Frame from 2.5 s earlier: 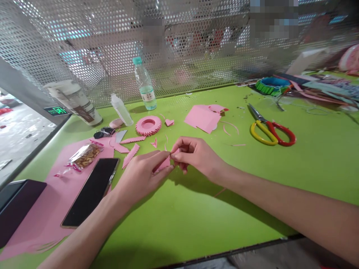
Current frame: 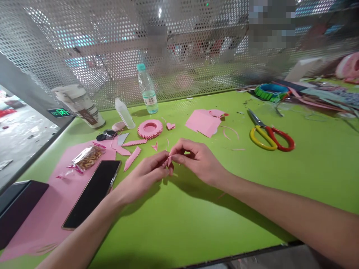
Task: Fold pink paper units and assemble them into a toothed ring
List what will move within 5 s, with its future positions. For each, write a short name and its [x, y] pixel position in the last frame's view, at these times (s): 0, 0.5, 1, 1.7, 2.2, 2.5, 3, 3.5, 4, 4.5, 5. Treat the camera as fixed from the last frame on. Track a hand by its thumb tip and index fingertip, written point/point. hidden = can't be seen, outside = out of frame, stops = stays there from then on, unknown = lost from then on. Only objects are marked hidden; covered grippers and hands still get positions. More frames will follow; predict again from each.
short chain of pink paper units: [168, 165] [171, 168] [171, 169] [169, 170] stops
left hand: [173, 169]/[171, 173] [170, 159]/[173, 176] [174, 160]/[174, 175] [173, 161]/[174, 173] [172, 162]/[174, 174] [172, 161]/[174, 173] [173, 164]/[175, 174] [174, 166]/[173, 177] [172, 165]/[177, 169] stops
right hand: [169, 158]/[170, 160] [173, 152]/[175, 157] [170, 159]/[172, 161] [176, 154]/[176, 157] [177, 160]/[177, 163] [177, 160]/[177, 164] [177, 160]/[176, 164] [176, 159]/[175, 162] [176, 162]/[174, 166] [175, 158]/[169, 162] [173, 160]/[166, 166]

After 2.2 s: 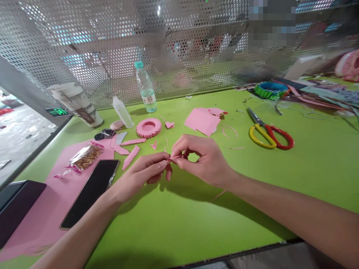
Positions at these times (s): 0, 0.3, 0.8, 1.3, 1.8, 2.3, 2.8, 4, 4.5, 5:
short chain of pink paper units: [168, 170] [168, 170] [168, 170] [168, 171] [167, 171] [167, 171] [168, 171] [156, 155] [154, 160] [147, 159]
small folded pink paper unit: [176, 157] [175, 157] [176, 157] [176, 156] [174, 159] [170, 158] [169, 159] [176, 147] stops
left hand: [171, 161]/[172, 173] [170, 161]/[173, 172] [172, 163]/[173, 173] [173, 165]/[171, 176] [170, 164]/[176, 168] [170, 162]/[175, 167] [171, 162]/[175, 168] [161, 154]/[166, 144] [169, 157]/[176, 148] [158, 145]/[163, 135]
right hand: [176, 159]/[175, 162] [176, 159]/[175, 163] [175, 159]/[175, 163] [174, 158]/[173, 161] [174, 161]/[173, 165] [173, 157]/[167, 161] [172, 159]/[164, 165] [176, 147]/[176, 154] [170, 147]/[172, 146] [173, 147]/[176, 150]

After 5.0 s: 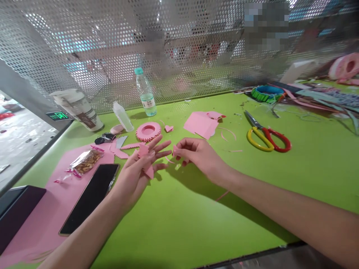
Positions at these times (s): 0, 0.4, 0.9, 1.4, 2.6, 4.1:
short chain of pink paper units: [147, 163] [147, 173] [154, 160] [156, 166] [157, 168] [162, 166]
small folded pink paper unit: [175, 151] [172, 155] [171, 159] stops
left hand: [157, 149]/[162, 139] [158, 148]/[157, 157] [169, 161]/[166, 153] [167, 163]/[170, 157] [170, 165]/[171, 161] [166, 166]/[170, 166]
right hand: [172, 151]/[175, 154] [168, 159]/[176, 161] [172, 158]/[170, 156] [173, 162]/[175, 163] [171, 161]/[173, 165] [172, 163]/[172, 166]

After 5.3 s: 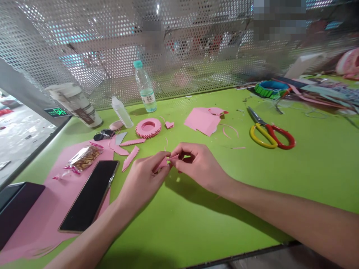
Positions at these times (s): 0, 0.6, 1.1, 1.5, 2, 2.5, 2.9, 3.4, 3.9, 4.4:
short chain of pink paper units: [162, 164] [163, 173] [163, 176] [163, 175] [164, 167] [164, 166] [165, 167] [131, 145] hidden hidden
small folded pink paper unit: [174, 158] [176, 176] [177, 173] [176, 170] [171, 164] hidden hidden hidden hidden hidden
wide toothed pink paper strip: [130, 157] [130, 157] [130, 157] [130, 157] [130, 157] [130, 157] [130, 157] [132, 160] [133, 163] [135, 165]
left hand: [167, 165]/[171, 165] [161, 166]/[171, 170] [164, 172]/[175, 174] [164, 173]/[172, 176] [164, 166]/[165, 175] [169, 166]/[170, 172] [170, 168]/[168, 175] [142, 138]/[143, 145] [110, 125]/[110, 141] [98, 121]/[109, 123]
right hand: [172, 161]/[171, 163] [176, 172]/[176, 184] [172, 177]/[173, 182] [170, 175]/[176, 182] [170, 166]/[170, 172] [168, 160]/[174, 160] [163, 167]/[172, 164] [168, 159]/[169, 162] [134, 161]/[126, 165] [138, 168]/[140, 164]

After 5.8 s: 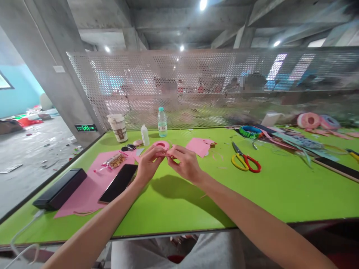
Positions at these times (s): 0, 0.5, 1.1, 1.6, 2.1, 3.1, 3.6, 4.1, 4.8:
wide toothed pink paper strip: [166, 152] [166, 155] [167, 153] [167, 153] [169, 156] [169, 162] [169, 165] [167, 162] [167, 162]
left hand: [165, 155]/[166, 153] [165, 155]/[166, 153] [165, 155]/[167, 151] [164, 156]/[168, 149] [166, 160]/[170, 153] [171, 164]/[170, 166] [171, 166]/[169, 170] [167, 165]/[165, 161] [167, 165]/[163, 163]

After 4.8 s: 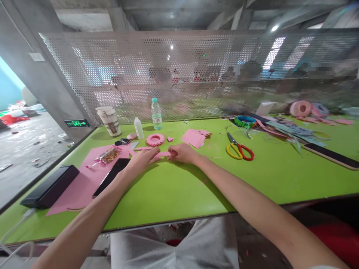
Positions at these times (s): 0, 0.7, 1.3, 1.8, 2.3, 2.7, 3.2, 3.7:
left hand: [162, 157]/[158, 156] [163, 158]/[155, 160] [163, 159]/[158, 160] [156, 154]/[157, 153] [158, 157]/[156, 155] [138, 154]/[137, 147] [140, 158]/[141, 151] [137, 140]/[137, 137]
right hand: [169, 159]/[173, 157] [164, 159]/[169, 158] [162, 160]/[165, 158] [167, 154]/[169, 153] [167, 156]/[169, 156] [162, 160]/[164, 152] [141, 150]/[141, 144] [136, 148]/[136, 143]

